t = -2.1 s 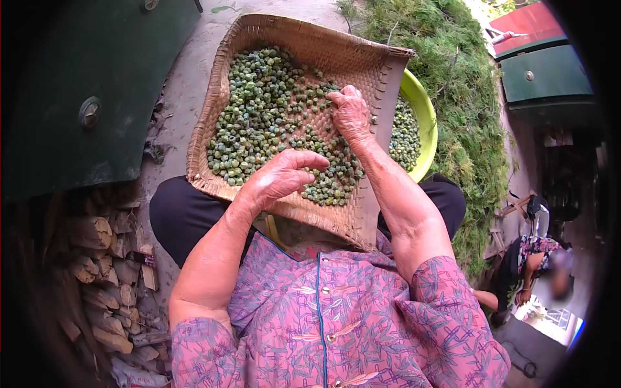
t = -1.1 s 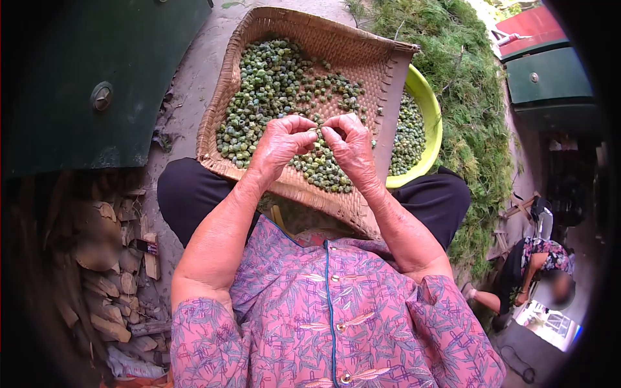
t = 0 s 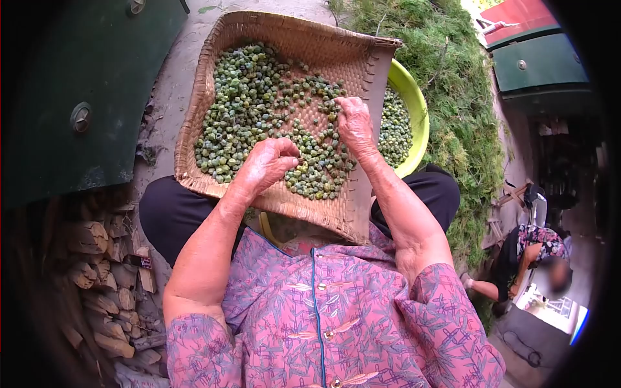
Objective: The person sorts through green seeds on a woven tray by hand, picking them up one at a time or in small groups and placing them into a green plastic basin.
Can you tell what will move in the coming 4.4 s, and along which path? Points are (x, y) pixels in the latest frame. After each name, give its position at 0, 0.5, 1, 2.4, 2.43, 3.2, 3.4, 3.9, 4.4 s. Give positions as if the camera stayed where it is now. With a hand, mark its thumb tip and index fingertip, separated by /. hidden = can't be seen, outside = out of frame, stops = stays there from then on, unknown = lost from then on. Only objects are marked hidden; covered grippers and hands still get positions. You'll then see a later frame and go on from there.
small cluster of green seeds: (318, 163) (313, 165) (314, 160) (309, 179) stops
single green seed: hidden hidden hidden (296, 133) (295, 134) (305, 151) (304, 155) (306, 161) (303, 165)
left hand: (293, 163)/(294, 155) (296, 160)/(296, 153) (296, 153)/(296, 147) (293, 141)/(289, 129) (294, 141)/(289, 129) (302, 157)/(301, 144) (303, 161)/(301, 149) (303, 168)/(298, 160) (305, 168)/(298, 161)
right hand: (342, 114)/(336, 104) (319, 121)/(314, 115) (305, 88)/(304, 78) (303, 133)/(310, 127) (302, 136)/(308, 130) (312, 153)/(314, 149) (310, 159)/(311, 149) (314, 160)/(314, 159) (309, 171)/(306, 163)

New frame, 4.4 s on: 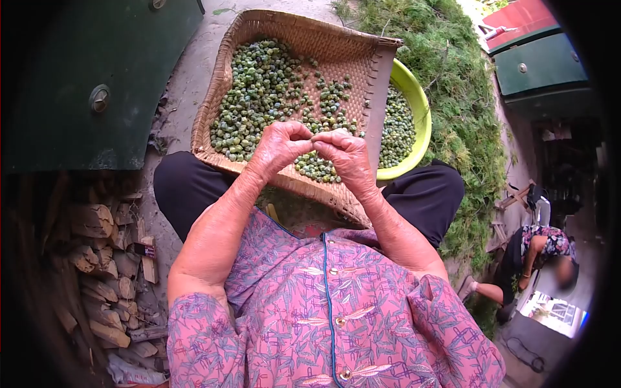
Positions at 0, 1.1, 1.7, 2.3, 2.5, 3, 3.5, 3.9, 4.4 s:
small cluster of green seeds: (317, 165) (317, 165) (317, 165) (314, 148) (316, 146) (314, 138) (323, 133) stops
left hand: (314, 144)/(308, 140) (302, 153)/(306, 146) (298, 157)/(295, 160) (301, 161)/(296, 161) (297, 161)/(295, 158) (297, 162)/(297, 157) (295, 162)/(297, 155) stops
right hand: (318, 145)/(315, 140) (302, 218)/(295, 215) (306, 125)/(299, 116) (305, 109)/(305, 102) (290, 99)/(288, 85) (319, 128)/(319, 123) (313, 84)/(314, 74) (300, 73)/(296, 52) (309, 84)/(305, 77)

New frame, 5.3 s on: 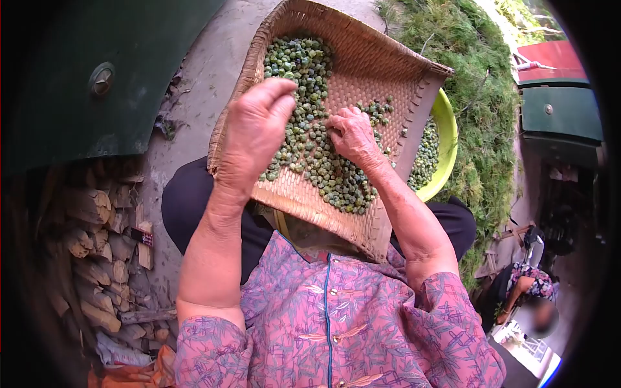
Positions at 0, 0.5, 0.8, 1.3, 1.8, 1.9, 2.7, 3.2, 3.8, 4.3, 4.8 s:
small cluster of green seeds: (347, 178) (345, 182) (340, 181) (350, 167) (358, 158) (358, 159) (354, 150) (349, 155) (364, 154) (348, 167) (347, 168)
left hand: (291, 103)/(293, 97) (254, 78)/(257, 70) (258, 77)/(261, 70) (266, 78)/(268, 71) (273, 82)/(275, 75) (273, 83)/(276, 76) (284, 88)/(287, 80) (296, 94)/(299, 89) (301, 99)/(304, 95) (309, 106)/(312, 101) (314, 110)/(318, 104)
right hand: (331, 131)/(330, 122) (319, 144)/(318, 134) (314, 131)/(315, 117) (307, 148)/(306, 135) (291, 161)/(296, 142) (288, 169)/(295, 150) (320, 194)/(321, 184) (333, 170)/(329, 157) (321, 158)/(322, 152) (360, 153)/(361, 147) (365, 114)/(365, 112)

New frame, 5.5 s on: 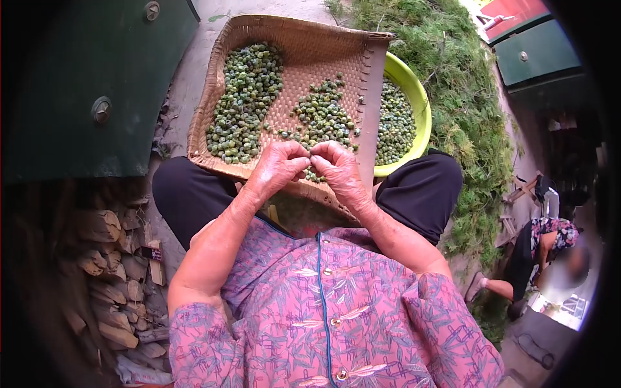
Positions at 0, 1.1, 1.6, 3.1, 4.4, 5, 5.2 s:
small bit of plant debris: hidden hidden hidden hidden (356, 100) (349, 114) (358, 115)
left hand: (308, 160)/(307, 160) (300, 168)/(299, 161) (310, 173)/(308, 168) (336, 126)/(331, 120) (331, 116)/(329, 113) (352, 120)/(346, 111) (350, 129)/(345, 121)
right hand: (314, 157)/(312, 154) (315, 228)/(309, 223) (358, 166)/(353, 159) (361, 108)/(359, 102) (361, 106)/(359, 99) (357, 112)/(354, 112) (363, 113)/(362, 111)

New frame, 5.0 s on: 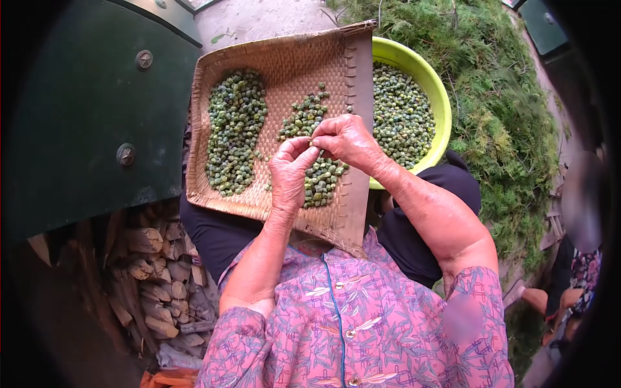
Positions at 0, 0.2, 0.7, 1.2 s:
small bit of plant debris: (311, 143) (323, 142) (492, 64) hidden
left hand: (316, 149)/(310, 139) (320, 157)/(316, 148) (314, 153)/(311, 142) (312, 139)/(304, 126)
right hand: (317, 141)/(317, 140) (328, 139)/(329, 135) (499, 68)/(496, 58) (465, 68)/(461, 56)

